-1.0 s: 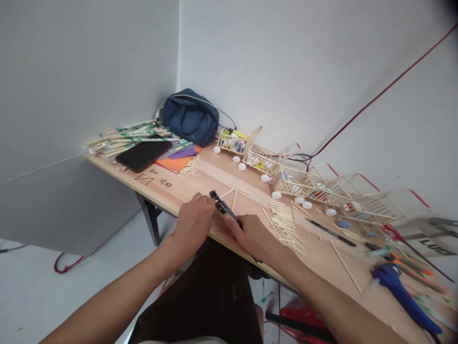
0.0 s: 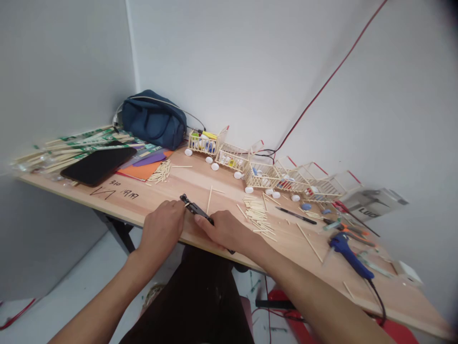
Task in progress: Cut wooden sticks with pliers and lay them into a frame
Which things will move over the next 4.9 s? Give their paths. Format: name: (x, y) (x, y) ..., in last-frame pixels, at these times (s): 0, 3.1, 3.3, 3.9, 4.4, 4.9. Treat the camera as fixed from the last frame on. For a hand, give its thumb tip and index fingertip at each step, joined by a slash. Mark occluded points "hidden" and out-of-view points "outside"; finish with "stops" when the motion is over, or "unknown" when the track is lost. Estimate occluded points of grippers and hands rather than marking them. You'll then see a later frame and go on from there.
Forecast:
black cutting pliers: (200, 213) hidden (311, 217) (312, 217) (314, 217) (318, 219)
short wooden stick: hidden (266, 170) (277, 169) (284, 169) stops
left hand: (179, 211)/(179, 216) (273, 181)/(270, 181) (279, 179)/(278, 180) (280, 178)/(279, 179) stops

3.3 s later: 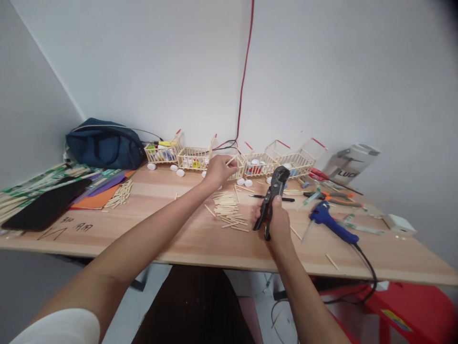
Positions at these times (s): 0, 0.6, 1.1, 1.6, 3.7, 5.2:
long wooden stick: hidden hidden hidden hidden (159, 184) (169, 208)
short wooden stick: (231, 161) (243, 158) (243, 160) (243, 158) (155, 177) (161, 203)
left hand: (236, 169)/(236, 170) (241, 168)/(242, 168) (240, 166)/(239, 167) (241, 165)/(240, 167) (155, 186)/(156, 186) (166, 207)/(165, 212)

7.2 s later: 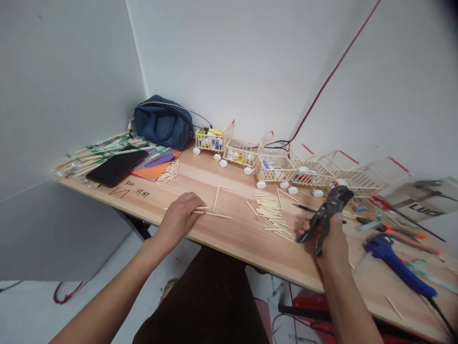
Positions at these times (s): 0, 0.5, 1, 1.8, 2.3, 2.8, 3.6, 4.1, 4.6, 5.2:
black cutting pliers: (327, 216) (325, 217) (327, 216) (327, 217) (336, 218) (357, 221) (320, 224) (326, 229) stops
long wooden stick: (205, 212) (206, 214) (208, 215) (172, 180) (179, 176) stops
short wooden stick: (202, 207) (201, 206) (208, 211) (233, 197) (248, 188) hidden hidden hidden hidden hidden
left hand: (203, 209)/(205, 213) (203, 206)/(206, 210) (207, 212)/(209, 216) (168, 180)/(170, 180) (248, 197)/(252, 195) unknown
right hand: (340, 212)/(311, 219) (340, 213)/(312, 218) (341, 211)/(313, 219) (339, 212)/(311, 218) (344, 213)/(311, 218) (338, 210)/(307, 218) (293, 223)/(308, 226) (304, 229)/(322, 230) (304, 233)/(324, 234) (300, 232)/(324, 229)

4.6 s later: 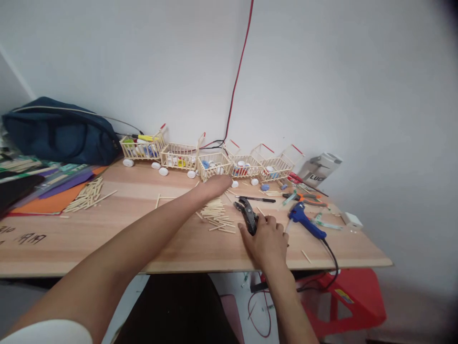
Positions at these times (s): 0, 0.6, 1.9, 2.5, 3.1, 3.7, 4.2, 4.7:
black cutting pliers: (250, 218) (250, 219) (244, 226) stops
short wooden stick: hidden hidden (142, 232) (146, 222) (146, 229) (138, 232) (148, 231) (133, 221)
thin wooden stick: (229, 189) (226, 186) (155, 232) (155, 235) (157, 235) (159, 233) (162, 233) (167, 196)
left hand: (229, 186)/(229, 189) (217, 189)/(221, 193) (142, 233)/(146, 237) (135, 227)/(142, 228) (135, 233)/(142, 231) (126, 234)/(134, 233) (137, 234)/(144, 232) (123, 224)/(131, 224)
right hand: (244, 224)/(259, 219) (240, 224)/(259, 214) (216, 229)/(222, 213) (171, 233)/(169, 231) (172, 232)/(171, 236) (182, 233)/(178, 231) (176, 233)/(174, 233) (182, 198)/(183, 201)

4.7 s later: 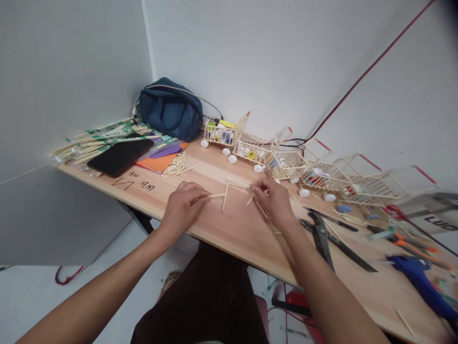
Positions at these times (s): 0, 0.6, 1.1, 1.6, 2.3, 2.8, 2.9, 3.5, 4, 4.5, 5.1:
short wooden stick: (215, 196) (216, 197) (216, 196) (217, 194) (216, 194) (216, 194) (216, 194) (216, 194) (216, 194) (216, 192) (260, 195)
thin wooden stick: (239, 182) (232, 183) (233, 181) (317, 172) (317, 160) (314, 164) (313, 163) (311, 164) (313, 162) (320, 163) (253, 207)
left hand: (209, 196)/(213, 198) (207, 199)/(212, 201) (209, 198)/(211, 199) (209, 198)/(211, 199) (207, 196)/(209, 197) (206, 196)/(208, 198) (206, 196)/(209, 197) (206, 196)/(209, 197) (207, 196)/(209, 198) (205, 196)/(208, 196) (261, 203)/(255, 214)
right hand: (255, 188)/(254, 192) (247, 187)/(245, 188) (248, 185)/(246, 187) (329, 173)/(329, 172) (330, 165)/(330, 163) (326, 163)/(328, 160) (325, 163)/(327, 160) (322, 162)/(327, 158) (322, 161)/(327, 157) (335, 159)/(335, 158) (271, 197)/(270, 199)

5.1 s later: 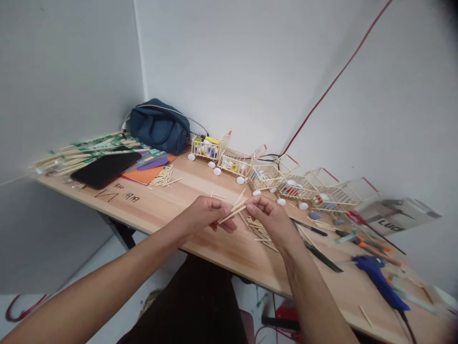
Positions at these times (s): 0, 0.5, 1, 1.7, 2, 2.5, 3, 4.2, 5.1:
short wooden stick: (237, 204) (238, 220) (217, 178) (216, 181) (218, 180) (222, 179) (219, 179) hidden (231, 187)
thin wooden stick: (232, 215) (234, 225) (259, 212) (265, 215) (265, 214) (263, 223) hidden hidden hidden
thin wooden stick: (210, 205) (210, 205) (210, 205) (210, 205) (210, 205) (210, 205) (210, 205) (210, 205) (221, 203)
left hand: (237, 211)/(233, 221) (243, 228)/(235, 233) (216, 178)/(215, 180) (211, 176)/(213, 177) (216, 174)/(216, 179) (221, 177)/(222, 180) (217, 185)/(210, 190) (218, 193)/(222, 192) (233, 188)/(232, 188)
right hand: (246, 206)/(247, 208) (247, 214)/(243, 212) (257, 217)/(249, 217) (277, 219)/(272, 219) (277, 219)/(271, 221) (273, 230)/(269, 228) (246, 217)/(246, 221) (242, 213)/(243, 215) (245, 216)/(245, 225)

